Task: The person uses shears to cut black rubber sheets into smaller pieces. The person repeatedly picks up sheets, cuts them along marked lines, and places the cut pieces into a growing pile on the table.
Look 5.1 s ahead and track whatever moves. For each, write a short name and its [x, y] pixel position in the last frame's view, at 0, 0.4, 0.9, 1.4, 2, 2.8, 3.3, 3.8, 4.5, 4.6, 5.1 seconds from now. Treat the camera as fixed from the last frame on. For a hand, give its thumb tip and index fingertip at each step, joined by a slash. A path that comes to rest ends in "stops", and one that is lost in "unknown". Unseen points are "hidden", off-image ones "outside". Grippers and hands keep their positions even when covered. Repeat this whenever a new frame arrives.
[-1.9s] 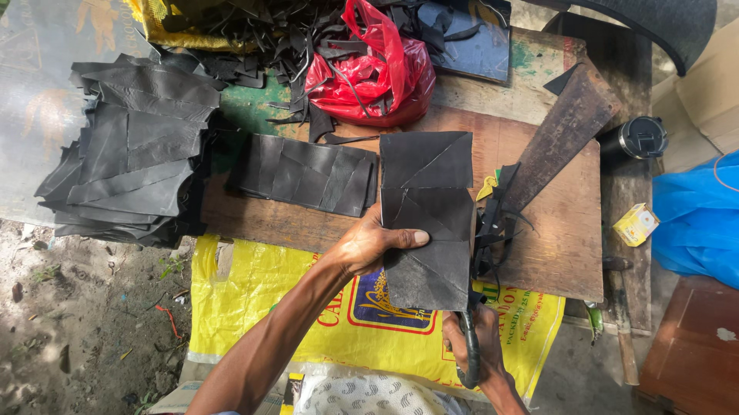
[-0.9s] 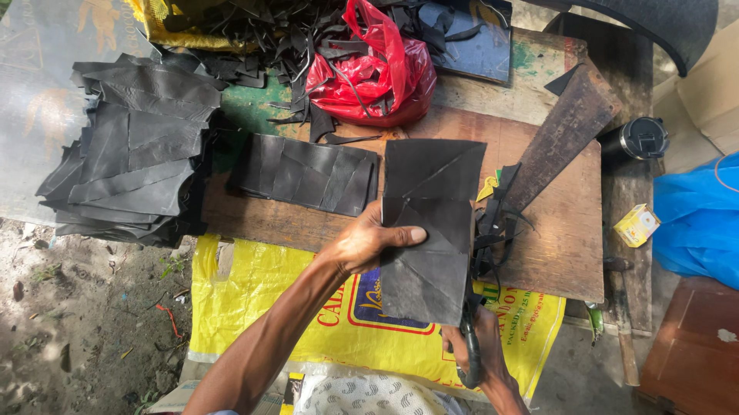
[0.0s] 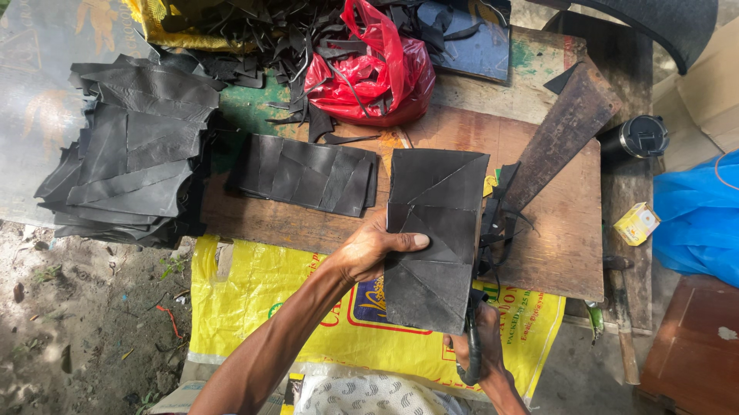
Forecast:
rectangular black rubber sheet: [433, 237] [433, 239] [427, 245] [429, 245] [427, 248] [432, 259] [431, 261] [424, 267] [430, 275] stops
left hand: [422, 241]/[432, 219] [423, 243]/[432, 219] [420, 223]/[425, 201] [425, 226]/[431, 202] [422, 230]/[427, 207] [423, 234]/[429, 216] [423, 237]/[427, 216] [418, 226]/[422, 206] [423, 238]/[432, 217] [423, 238]/[430, 219] [423, 240]/[429, 222]
right hand: [447, 317]/[446, 323] [449, 324]/[446, 331] [447, 326]/[443, 329] [446, 321]/[443, 329] [449, 321]/[443, 321] [439, 321]/[440, 309] [439, 326]/[442, 313] [455, 326]/[452, 323] [461, 300]/[445, 302] [454, 304]/[442, 304] [465, 300]/[447, 307]

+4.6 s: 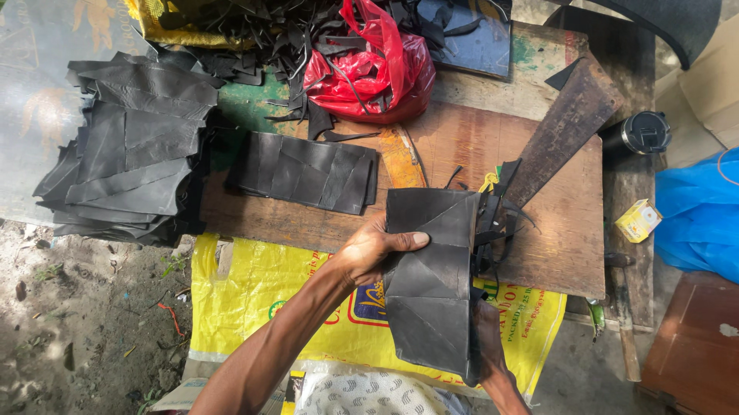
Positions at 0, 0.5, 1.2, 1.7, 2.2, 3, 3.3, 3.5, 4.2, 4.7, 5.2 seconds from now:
large black-handled shears: [476, 309] [475, 311] [475, 314] [472, 305] [469, 308] [470, 294] [464, 288] [448, 287] [444, 267] [444, 265] [471, 248]
rectangular black rubber sheet: [431, 277] [430, 279] [428, 284] [428, 291] [425, 292] [418, 296] [311, 173] [303, 168] stops
jagged-edged black rubber sheet: [146, 119] [146, 119] [146, 119] [146, 119] [146, 119] [146, 119] [146, 119] [146, 119] [131, 122] [123, 104] [362, 174]
left hand: [423, 240]/[430, 219] [423, 241]/[429, 223] [423, 243]/[430, 226] [424, 252]/[433, 233] [422, 254]/[428, 237] [419, 260]/[426, 246] [294, 169]/[288, 176] [291, 189]/[291, 183] [165, 158]/[113, 137] [144, 126]/[124, 104] [368, 191]/[352, 162]
right hand: [454, 305]/[443, 305] [465, 301]/[447, 308] [450, 323]/[446, 322] [452, 304]/[445, 303] [446, 312]/[440, 314] [451, 304]/[445, 306] [444, 304]/[448, 323] [431, 303]/[443, 323] [427, 281]/[432, 283] [427, 275]/[432, 276] [438, 263]/[435, 270]

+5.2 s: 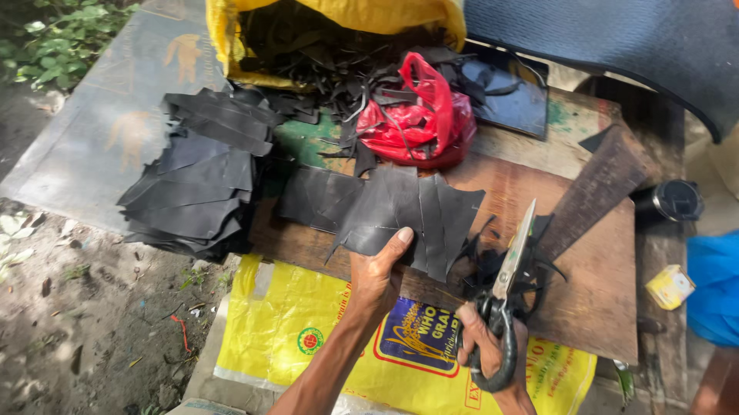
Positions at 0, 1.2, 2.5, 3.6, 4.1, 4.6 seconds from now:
large black-handled shears: [500, 300] [539, 294] [490, 347] [491, 348] [490, 348] [483, 344]
jagged-edged black rubber sheet: [410, 219] [444, 235] [447, 239] [446, 239] [446, 243] [445, 225]
left hand: [409, 234]/[395, 205] [428, 247]/[437, 217] [434, 277]/[455, 250] [431, 277]/[452, 247] [439, 264]/[444, 231] [439, 264]/[440, 229]
right hand: [466, 311]/[462, 317] [500, 296]/[503, 312] [458, 361]/[464, 360] [469, 367]/[467, 367] [467, 365]/[471, 380] [460, 357]/[462, 366]

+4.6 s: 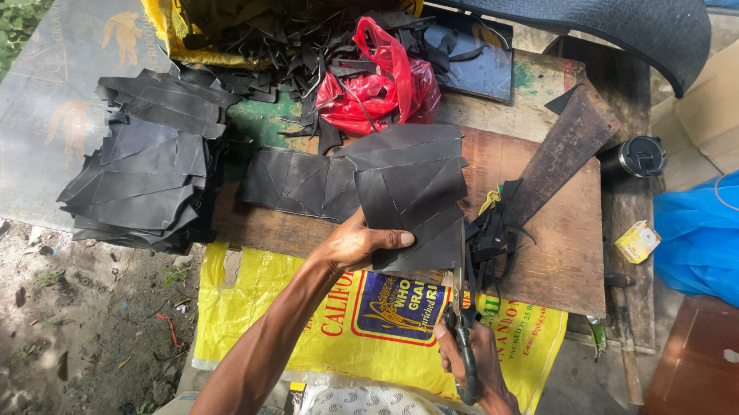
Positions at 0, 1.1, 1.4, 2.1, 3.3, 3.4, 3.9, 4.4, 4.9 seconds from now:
large black-handled shears: [460, 314] [467, 316] [466, 315] [474, 315] [471, 320] [471, 323] stops
jagged-edged black rubber sheet: [410, 198] [422, 222] [415, 234] [429, 240] [420, 244] [423, 249] [428, 265] [428, 268] [424, 276]
left hand: [408, 239]/[409, 202] [417, 263]/[413, 220] [388, 230]/[415, 211] [421, 266]/[426, 231] [406, 245]/[408, 217] [409, 250]/[411, 222] [414, 266]/[420, 243] [413, 273]/[421, 249] [413, 259]/[420, 244]
right hand: [437, 328]/[440, 336] [441, 327]/[442, 344] [440, 327]/[447, 342] [441, 322]/[443, 325] [442, 335]/[446, 348] [441, 340]/[446, 347] [447, 328]/[446, 317] [449, 340]/[444, 347] [444, 341]/[444, 334]

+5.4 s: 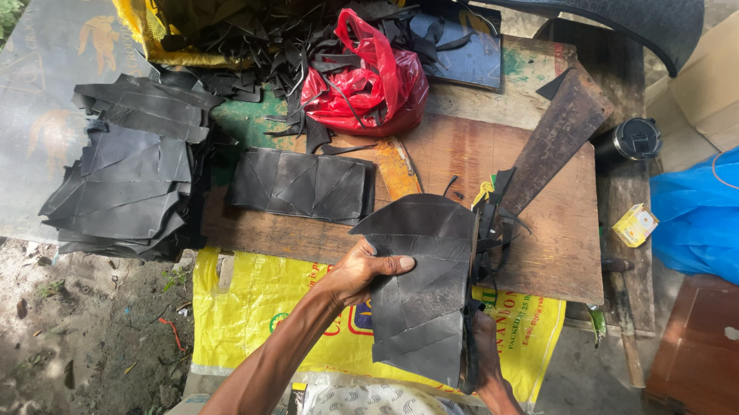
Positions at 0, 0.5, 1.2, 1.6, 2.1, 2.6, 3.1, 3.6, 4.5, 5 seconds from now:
large black-handled shears: [471, 314] [476, 312] [495, 249] [496, 259] [471, 309] [460, 303] [465, 305] [464, 306] [481, 294] [502, 301]
jagged-edged black rubber sheet: [421, 284] [425, 295] [407, 231] [405, 243] [415, 214] [407, 214] [405, 215] [404, 216] [416, 234] [420, 221]
left hand: [408, 263]/[418, 246] [414, 272]/[425, 251] [420, 291]/[424, 258] [418, 270]/[431, 250] [446, 242]/[439, 231] [448, 241]/[432, 226] [446, 243]/[430, 228] [445, 249]/[440, 243] [460, 267]/[447, 246] [418, 254]/[420, 236]
right hand: [462, 310]/[448, 315] [470, 319]/[458, 320] [465, 252]/[467, 267] [459, 274]/[466, 292] [441, 327]/[443, 315] [431, 316]/[436, 316] [443, 323]/[443, 330] [440, 319]/[444, 335] [453, 305]/[451, 321] [472, 309]/[472, 318]

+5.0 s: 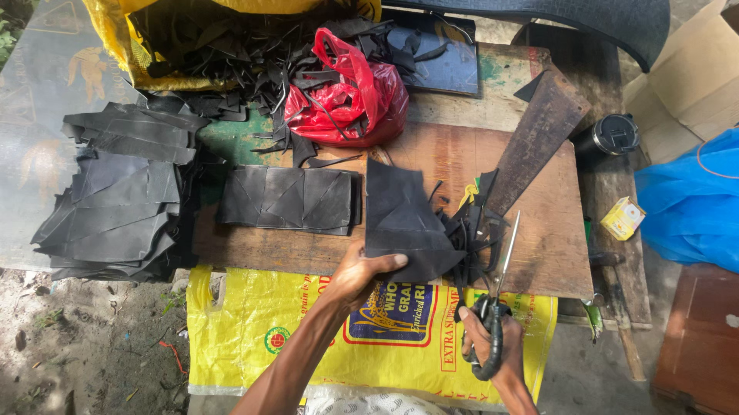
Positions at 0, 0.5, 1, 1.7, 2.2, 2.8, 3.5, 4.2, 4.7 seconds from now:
large black-handled shears: [494, 300] [475, 310] [459, 313] [457, 307] [461, 307] [463, 310] [461, 312] [466, 304] [467, 305]
jagged-edged black rubber sheet: [406, 225] [409, 217] [421, 204] [419, 206] [419, 210] [417, 207] [417, 198] [424, 207] [422, 208]
left hand: [405, 258]/[408, 240] [404, 254]/[412, 240] [423, 248]/[422, 207] [420, 250]/[422, 212] [422, 245]/[424, 214] [421, 244]/[424, 213] [420, 232]/[421, 203] [420, 244]/[428, 212] [420, 246]/[428, 218]
right hand: [465, 309]/[466, 318] [445, 323]/[448, 333] [433, 332]/[441, 325] [432, 322]/[437, 322] [439, 321]/[440, 324] [444, 331]/[441, 332] [438, 332]/[445, 349] [445, 315]/[445, 317] [449, 322]/[450, 332]

